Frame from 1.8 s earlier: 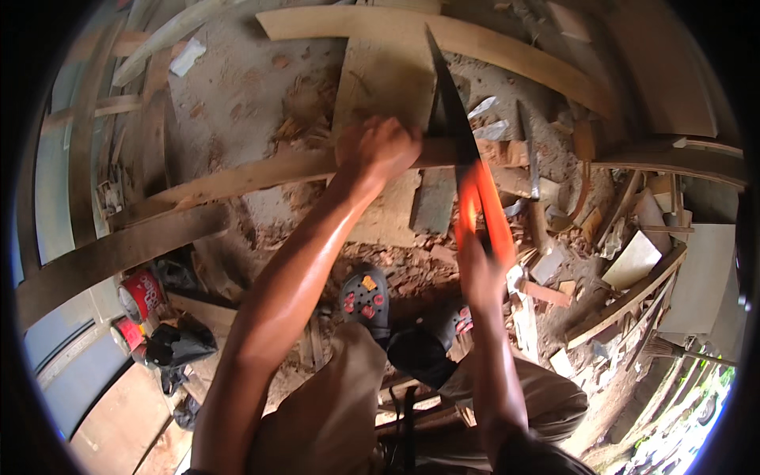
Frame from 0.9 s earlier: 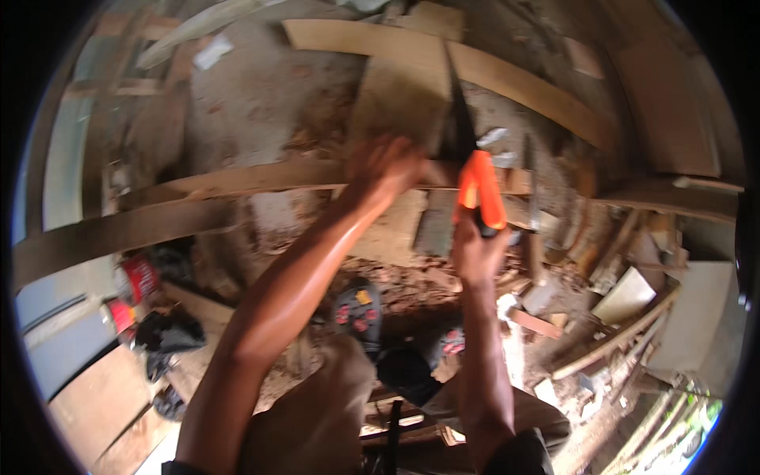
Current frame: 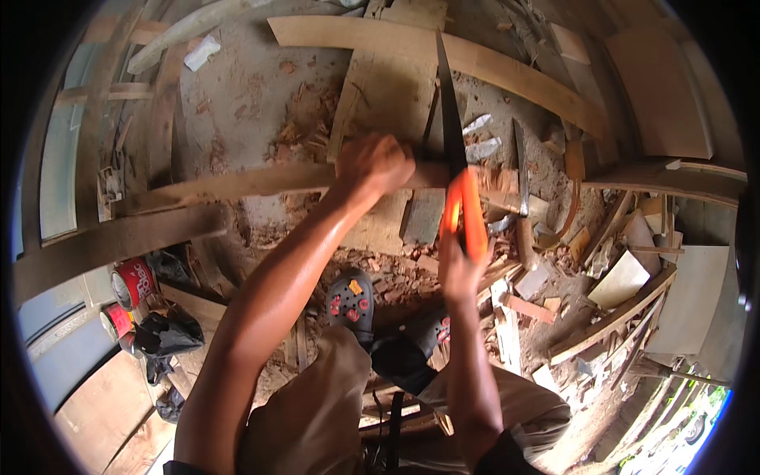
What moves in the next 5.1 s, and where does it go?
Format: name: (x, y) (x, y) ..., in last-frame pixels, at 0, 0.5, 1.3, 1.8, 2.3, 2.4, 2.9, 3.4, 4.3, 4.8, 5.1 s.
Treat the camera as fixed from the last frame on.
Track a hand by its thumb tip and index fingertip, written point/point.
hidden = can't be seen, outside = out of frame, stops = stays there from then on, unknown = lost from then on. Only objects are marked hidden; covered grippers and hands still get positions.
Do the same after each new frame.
hand saw with orange handle: (456, 154) (452, 227) (450, 172) (454, 233) (457, 302) (458, 256) (456, 205) (452, 137) (454, 160) (456, 233) (455, 142)
wooden chair frame: (184, 192) (189, 191) (192, 191) (191, 190) (193, 189) (190, 189) (196, 184) (206, 180) (196, 184) (199, 183) (210, 175)
left hand: (404, 149)/(392, 167) (402, 146)/(389, 166) (399, 145)/(388, 161) (398, 145)/(384, 163) (396, 146)/(379, 170) (399, 143)/(384, 166) (396, 140)/(378, 156) (399, 135)/(381, 152) (405, 138)/(390, 159) (400, 144)/(386, 157) (398, 134)/(381, 142)
right hand: (451, 266)/(457, 245) (443, 319)/(444, 315) (444, 255)/(445, 261) (446, 312)/(443, 311) (446, 356)/(450, 337) (454, 331)/(455, 315) (448, 291)/(456, 282) (442, 227)/(441, 244) (445, 250)/(446, 255) (445, 298)/(446, 300) (440, 225)/(441, 240)

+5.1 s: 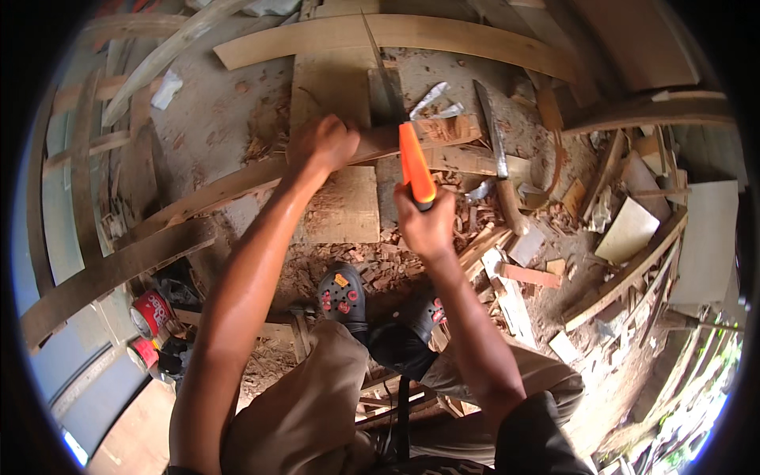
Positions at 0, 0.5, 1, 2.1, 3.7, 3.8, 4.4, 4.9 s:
hand saw with orange handle: (403, 119) (401, 160) (517, 352) (488, 231) stops
machete with wooden handle: (499, 158) (499, 158) (499, 158) (497, 156) (493, 156) (493, 156) (490, 152) (466, 170)
wooden chair frame: (184, 208) (182, 202) (164, 194) (164, 210) (151, 231) (151, 230) (98, 263) (44, 247)
left hand: (345, 125)/(335, 137) (341, 124)/(323, 131) (357, 110)/(328, 129) (381, 157)/(346, 123) (412, 157)/(400, 134) (412, 159)/(400, 137) (239, 249)/(222, 169) unknown
right hand: (403, 205)/(408, 220) (414, 253)/(418, 261) (503, 397)/(504, 398) (499, 237)/(515, 220) (505, 206)/(511, 195) (505, 205)/(511, 194) (497, 192)/(512, 174) (481, 239)/(464, 230)

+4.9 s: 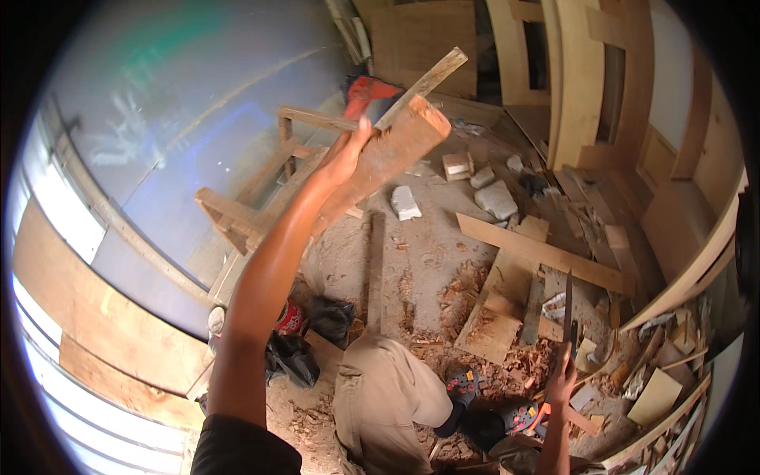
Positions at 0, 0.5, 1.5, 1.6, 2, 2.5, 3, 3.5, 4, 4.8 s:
machete with wooden handle: (566, 330) (538, 367) (527, 320) (542, 315) (586, 395) (578, 270) (551, 171) (424, 146) (364, 153) (343, 150)
wooden chair frame: (315, 190) (294, 201) (302, 196) (291, 198) stops
left hand: (361, 116)/(375, 123) (302, 95)/(323, 102) (337, 182)/(309, 156) (397, 251)/(390, 225) (429, 318)/(429, 316) (495, 325)/(484, 324) (459, 289)/(468, 297) (448, 228)/(417, 207) (364, 251)/(405, 254) (356, 158)/(346, 158)
right hand: (567, 353)/(558, 355) (532, 394)/(526, 389) (487, 388)/(474, 384) (509, 372)/(497, 369) (573, 405)/(572, 417) (563, 289)/(563, 299) (548, 192)/(551, 187) (464, 82)/(450, 67) (397, 93)/(390, 80) (375, 103)/(363, 104)

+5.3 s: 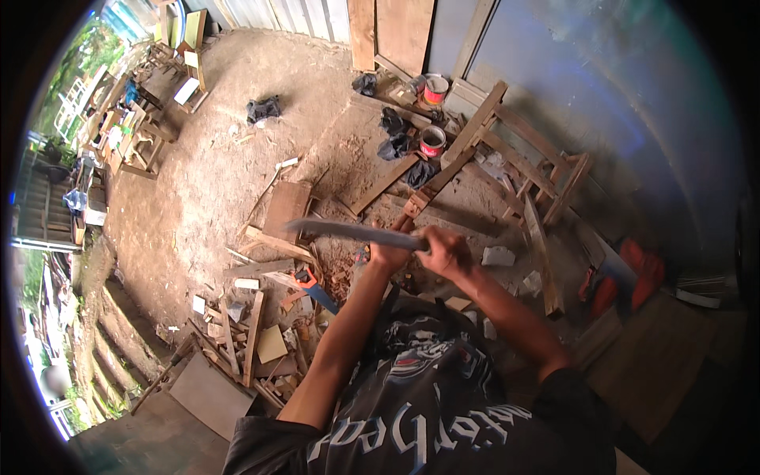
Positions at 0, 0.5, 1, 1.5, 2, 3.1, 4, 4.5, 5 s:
machete with wooden handle: (378, 236) (442, 198) (404, 193) (433, 199) (397, 203) (425, 204) (430, 210) (413, 193) (436, 211)
right hand: (418, 243)/(425, 234) (459, 228)/(468, 222) (432, 223)/(442, 218) (450, 230)/(461, 235) (427, 220)/(437, 217) (449, 237)/(458, 233) (448, 230)/(457, 229) (432, 219)/(439, 218) (453, 236)/(462, 236)

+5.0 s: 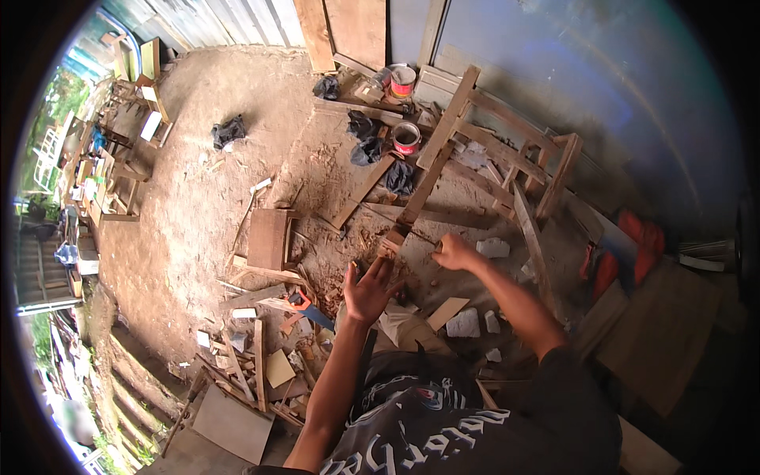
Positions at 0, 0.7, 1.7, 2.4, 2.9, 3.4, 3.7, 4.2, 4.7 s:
machete with wooden handle: (413, 232) (410, 237) (412, 237) (413, 236) (461, 231) (450, 295) (456, 305) (415, 315) (377, 316)
wooden chair frame: (465, 145) (469, 144) (467, 145) (468, 148) (471, 149) (476, 167) (482, 169) (471, 170) (466, 159)
left hand: (348, 264)/(385, 257) (349, 256)/(387, 246) (349, 261)/(386, 255) (352, 262)/(390, 256) (357, 236)/(362, 231) (412, 224)/(402, 218) (391, 222)/(393, 213) (395, 198)/(404, 176) (405, 223)/(415, 227)
right hand: (434, 257)/(444, 254) (437, 257)/(447, 250) (434, 254)/(445, 250) (442, 251)/(449, 246) (440, 262)/(449, 272) (448, 332)/(455, 334) (435, 332)/(441, 333) (383, 319)/(376, 329) (337, 312)/(333, 320)

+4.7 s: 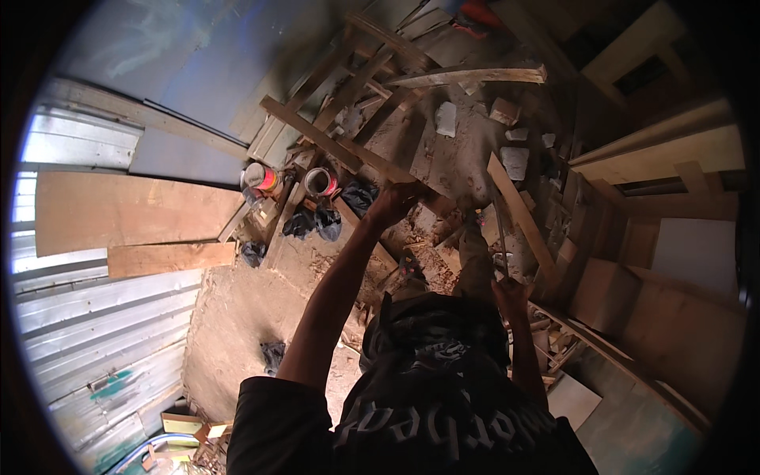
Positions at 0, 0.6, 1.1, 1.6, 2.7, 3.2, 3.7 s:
machete with wooden handle: (502, 243) (508, 239) (498, 214) (505, 225) (444, 222) (451, 226) (384, 205)
left hand: (419, 196)/(425, 188) (400, 190)/(398, 177) (407, 188)/(405, 184) (406, 190)/(408, 185) (300, 217)/(300, 212) (372, 213)/(375, 208) (334, 207)/(335, 205)
right hand: (491, 282)/(497, 287) (495, 271)/(500, 276) (495, 251)/(503, 252) (489, 256)/(485, 270) (435, 242)/(408, 242) (444, 248)/(419, 246) (386, 223)/(366, 236)

